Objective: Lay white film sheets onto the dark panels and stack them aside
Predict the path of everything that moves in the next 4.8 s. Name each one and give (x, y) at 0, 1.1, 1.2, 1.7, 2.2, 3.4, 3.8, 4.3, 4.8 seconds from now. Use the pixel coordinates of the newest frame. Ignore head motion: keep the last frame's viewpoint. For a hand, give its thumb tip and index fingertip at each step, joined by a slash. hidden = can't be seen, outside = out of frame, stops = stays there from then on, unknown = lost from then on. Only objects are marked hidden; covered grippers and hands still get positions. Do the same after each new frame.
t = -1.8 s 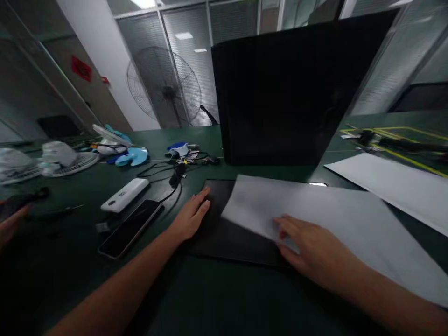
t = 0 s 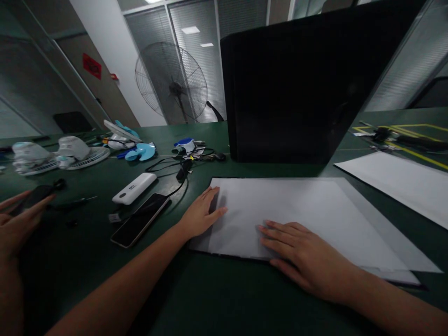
dark display panel: (295, 263) (295, 263) (295, 263) (295, 263) (295, 263) (295, 263) (295, 263) (295, 263) (287, 258)
translucent film sheet: (294, 219) (283, 222) (283, 222) hidden hidden hidden hidden hidden hidden
translucent film sheet: (402, 182) (431, 194) (388, 214) (303, 218) (387, 278) (387, 278) (387, 278) hidden hidden
opaque white sheet: hidden hidden (427, 185) (427, 185) (436, 191) (287, 218) (285, 217) (290, 219) (294, 217)
left hand: (224, 209)/(221, 190) (220, 204)/(222, 202) (221, 203)/(222, 201) (222, 206)/(220, 189) (211, 207)/(224, 196) (221, 207)/(220, 190) (218, 204)/(221, 193) (218, 203)/(218, 189) (206, 198)/(216, 191)
right hand: (274, 264)/(257, 244) (359, 194)/(360, 200) (328, 206)/(327, 208) (266, 273)/(250, 245) (370, 186)/(384, 183) (271, 271)/(253, 260) (278, 266)/(262, 238) (281, 271)/(262, 238) (297, 292)/(274, 276)

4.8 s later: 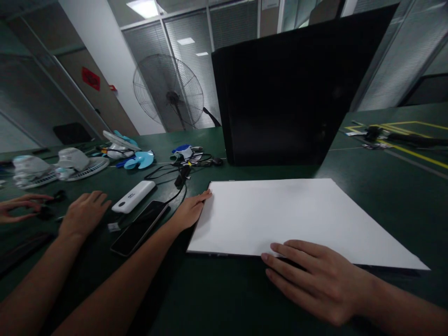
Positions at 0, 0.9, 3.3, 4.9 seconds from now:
dark display panel: (280, 259) (281, 230) (331, 250) (259, 177)
opaque white sheet: (283, 217) (286, 198) outside hidden
left hand: (203, 204)/(213, 195) (207, 207)/(218, 191) (217, 205)/(222, 196) (217, 210)/(221, 198)
right hand: (289, 290)/(268, 276) (302, 234)/(294, 231) (315, 320)/(288, 280) unknown

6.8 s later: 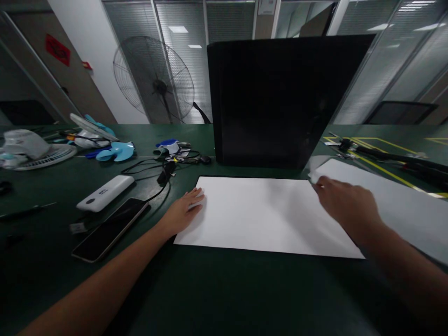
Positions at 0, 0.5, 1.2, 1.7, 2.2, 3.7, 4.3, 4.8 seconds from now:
translucent film sheet: hidden hidden hidden hidden (373, 191) (397, 202) (289, 212) (269, 206)
translucent film sheet: hidden (378, 193) (403, 203) (340, 214) (269, 213) (260, 212) hidden hidden
translucent film sheet: (385, 210) (268, 221) (262, 216) (262, 216) hidden hidden hidden hidden
left hand: (202, 206)/(206, 196) (209, 212)/(205, 192) (206, 208)/(207, 196) (207, 207)/(207, 195) (207, 211)/(201, 190) (198, 207)/(204, 194) (202, 202)/(204, 193) (204, 207)/(202, 191)
right hand: (316, 188)/(320, 190) (239, 272)/(225, 245) (343, 191)/(344, 191) (289, 208)/(290, 206) (255, 262)/(236, 233) (342, 190)/(345, 190) (262, 235)/(257, 229) (261, 255)/(249, 218)

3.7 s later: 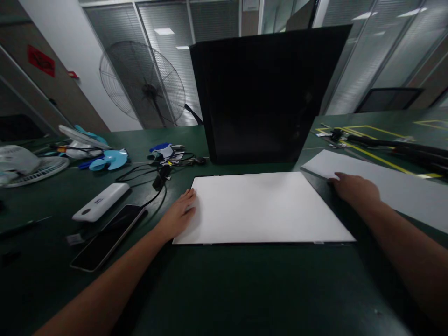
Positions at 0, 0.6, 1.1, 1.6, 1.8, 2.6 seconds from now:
dark display panel: (259, 244) (259, 244) (259, 244) (259, 244) (259, 244) (241, 234)
translucent film sheet: (385, 187) (279, 205) (257, 201) (255, 204) (254, 204) (256, 198)
right hand: (333, 179)/(337, 179) (257, 229)/(253, 224) (257, 249)/(244, 214) (256, 250)/(243, 220) (255, 252)/(242, 220) (274, 235)/(264, 232)

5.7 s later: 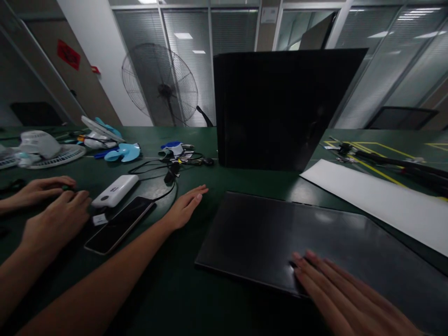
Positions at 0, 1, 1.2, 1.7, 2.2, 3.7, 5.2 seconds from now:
translucent film sheet: (385, 198) (363, 191) (373, 193) (277, 205) (264, 208) hidden (259, 213)
left hand: (203, 195)/(209, 191) (209, 210)/(214, 201) (206, 208)/(212, 201) (200, 195)/(204, 193) (200, 207)/(205, 192) (205, 203)/(210, 193) (207, 223)/(208, 202)

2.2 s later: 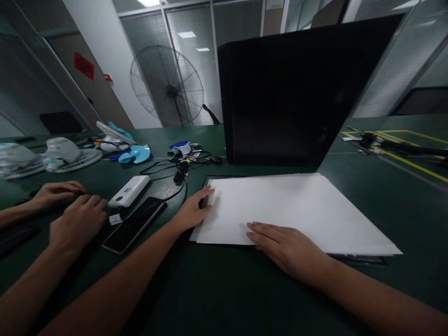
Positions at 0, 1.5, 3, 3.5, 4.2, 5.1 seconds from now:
translucent film sheet: (280, 209) hidden (273, 213) (254, 214) hidden hidden
translucent film sheet: hidden hidden (435, 191) (377, 214) (267, 213) (262, 212)
translucent film sheet: hidden hidden hidden (437, 185) (437, 185) (411, 216)
left hand: (211, 207)/(215, 191) (215, 203)/(220, 192) (218, 224)/(218, 202) (215, 229)/(216, 201) (212, 211)/(218, 196) (208, 208)/(216, 196)

